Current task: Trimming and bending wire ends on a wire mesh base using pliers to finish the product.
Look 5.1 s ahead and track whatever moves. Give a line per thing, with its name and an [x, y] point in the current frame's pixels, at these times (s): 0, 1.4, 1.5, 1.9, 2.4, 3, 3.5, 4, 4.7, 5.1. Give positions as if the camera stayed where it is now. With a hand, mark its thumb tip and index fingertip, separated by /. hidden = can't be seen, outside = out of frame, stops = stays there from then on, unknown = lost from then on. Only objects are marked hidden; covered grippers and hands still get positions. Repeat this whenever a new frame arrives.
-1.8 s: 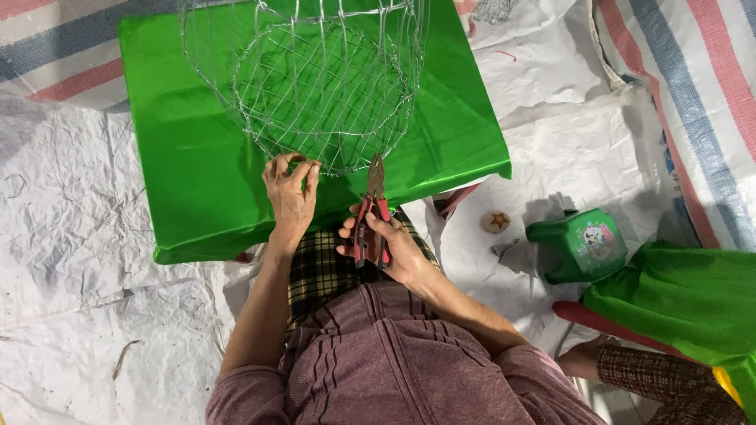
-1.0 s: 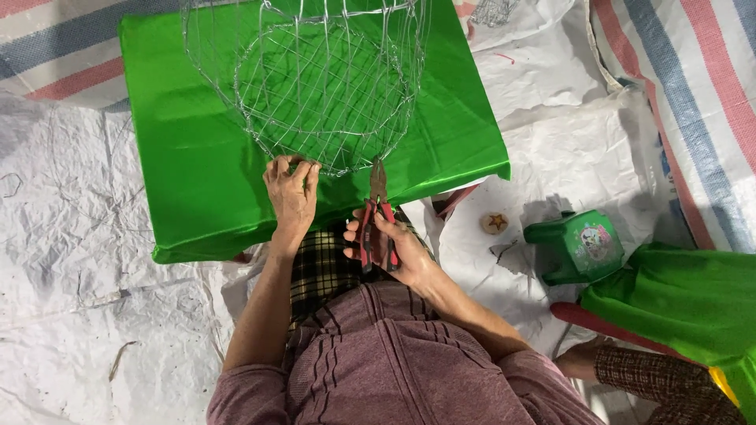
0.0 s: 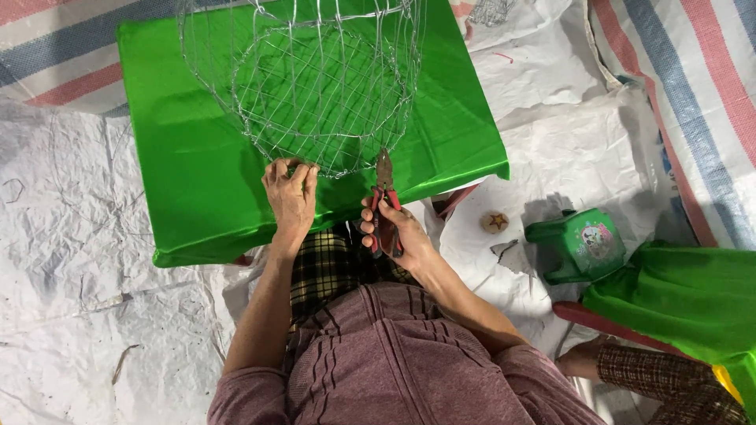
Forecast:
right hand: [380, 204]/[361, 201] [393, 203]/[370, 202] [398, 198]/[376, 197] [394, 192]/[371, 189] [389, 194]/[371, 190] [416, 205]/[376, 186] [399, 201]/[378, 201] [398, 194]/[378, 197] [402, 200]/[378, 204] [394, 203]/[373, 206]

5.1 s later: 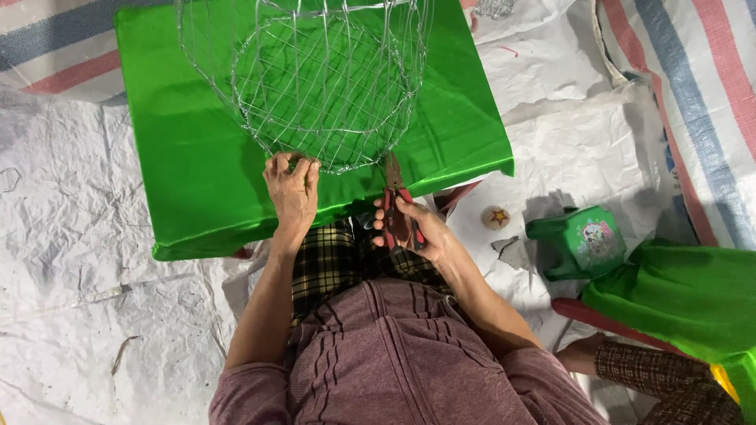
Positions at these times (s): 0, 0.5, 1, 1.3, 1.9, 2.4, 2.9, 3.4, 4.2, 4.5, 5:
red-handled pliers: [396, 198] [392, 213] [391, 209] [388, 215] [382, 218] [372, 214] [370, 214] [369, 221] [368, 221] [368, 219] [363, 211]
right hand: [395, 200]/[374, 202] [395, 212]/[370, 219] [388, 213]/[371, 218] [386, 214]/[366, 226] [385, 218]/[361, 227] [377, 214]/[352, 224] [371, 216]/[354, 223] [372, 221]/[350, 230] [371, 223]/[352, 232] [372, 222]/[349, 229] [363, 214]/[344, 221]

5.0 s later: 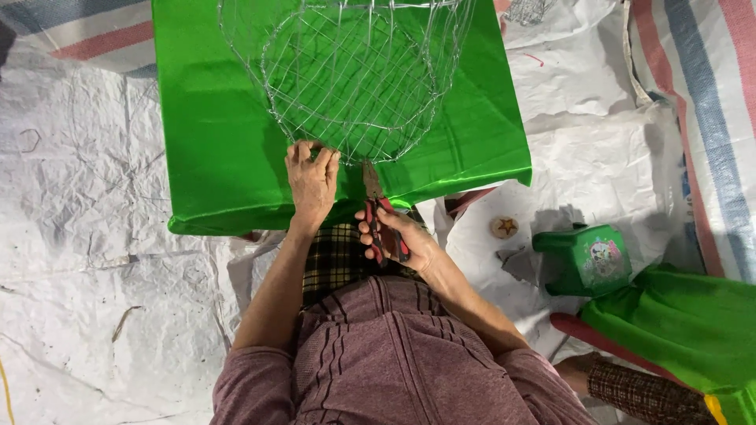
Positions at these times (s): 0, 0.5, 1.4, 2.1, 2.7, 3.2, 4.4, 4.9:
red-handled pliers: [378, 208] [375, 214] [365, 216] [365, 215] [356, 212] [351, 205] [351, 208] [335, 205]
left hand: [338, 153]/[328, 161] [338, 152]/[329, 161] [339, 154]/[330, 160] [339, 154]/[331, 161] [301, 154]/[298, 155] [298, 143]/[306, 153] [296, 142]/[302, 154] [297, 143]/[303, 148]
right hand: [378, 211]/[358, 216] [375, 218]/[354, 221] [369, 220]/[345, 224] [369, 218]/[359, 228] [356, 216]/[340, 225] [356, 208]/[331, 216] [352, 212]/[332, 220] [336, 213]/[321, 220]

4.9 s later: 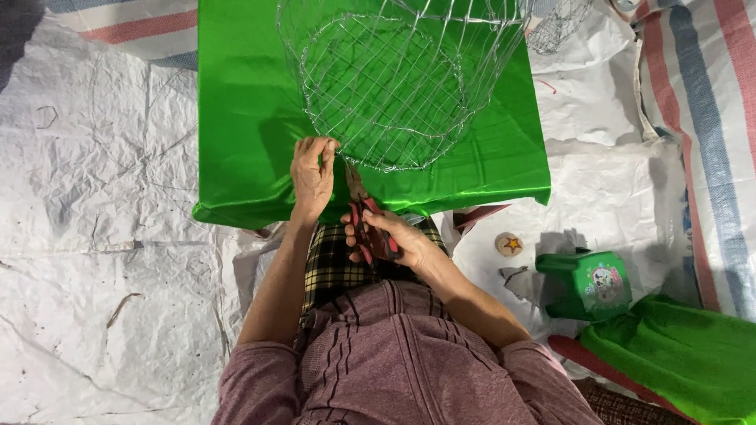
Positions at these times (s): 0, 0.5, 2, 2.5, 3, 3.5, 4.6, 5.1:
red-handled pliers: [363, 207] [358, 205] [434, 233] [567, 130] [558, 34] [566, 27] [505, 158] [492, 161]
wire mesh basket frame: [391, 67] [390, 66] [400, 50] [400, 50] [411, 11] outside outside [421, 1]
left hand: [331, 143]/[336, 148] [331, 141]/[336, 148] [328, 150]/[321, 142] [406, 21]/outside outside/[400, 0] outside [392, 60]/outside [395, 85]/[319, 31]
right hand: [364, 214]/[347, 220] [355, 212]/[343, 218] [430, 244]/[414, 260] [551, 148]/[531, 132] [536, 46]/[523, 37] [544, 40]/[520, 22] [491, 167]/[501, 161] [490, 174]/[488, 174]

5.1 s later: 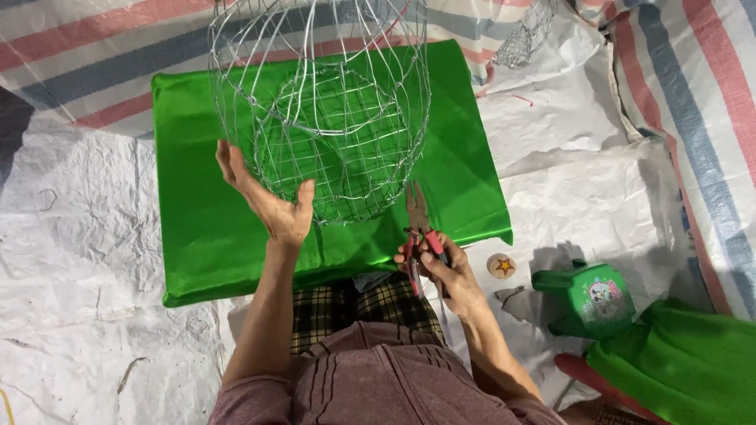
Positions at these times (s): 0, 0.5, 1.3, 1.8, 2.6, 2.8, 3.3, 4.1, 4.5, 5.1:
red-handled pliers: [422, 236] [414, 232] [423, 213] [418, 212] [416, 215] [419, 214] [426, 224] [416, 206] [417, 207] [430, 206]
left hand: [314, 181]/[233, 147] [306, 177]/[235, 155] [306, 181]/[241, 158] [307, 179]/[241, 156] [304, 179]/[239, 157] stops
right hand: [419, 252]/[420, 248] [406, 254]/[413, 247] [420, 236]/[429, 227] [415, 235]/[426, 226] [414, 241]/[425, 229] [419, 236]/[427, 226] [427, 243]/[428, 240] [416, 218]/[410, 221] [420, 220]/[415, 221] [437, 222]/[425, 216]

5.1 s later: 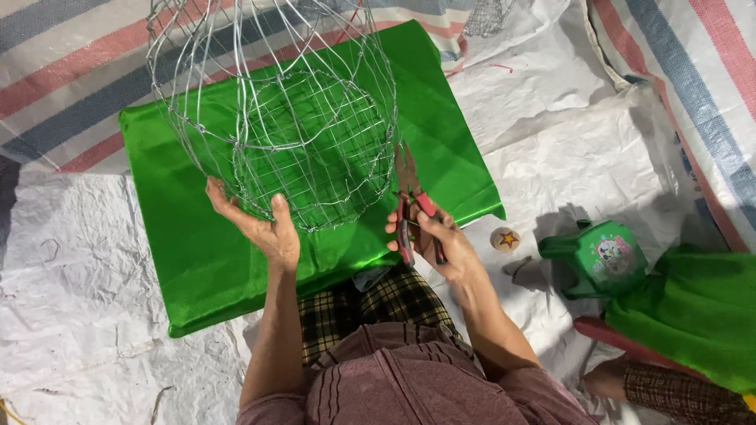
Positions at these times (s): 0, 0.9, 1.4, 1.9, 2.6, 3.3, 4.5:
red-handled pliers: [412, 199] [400, 181] [400, 182] [407, 212] [391, 219] [396, 228] [390, 239]
right hand: [421, 214]/[409, 210] [404, 193]/[393, 190] [397, 197]/[383, 191] [413, 226]/[391, 216] [401, 232]/[376, 222] [407, 239]/[383, 235] [401, 250]/[374, 245]

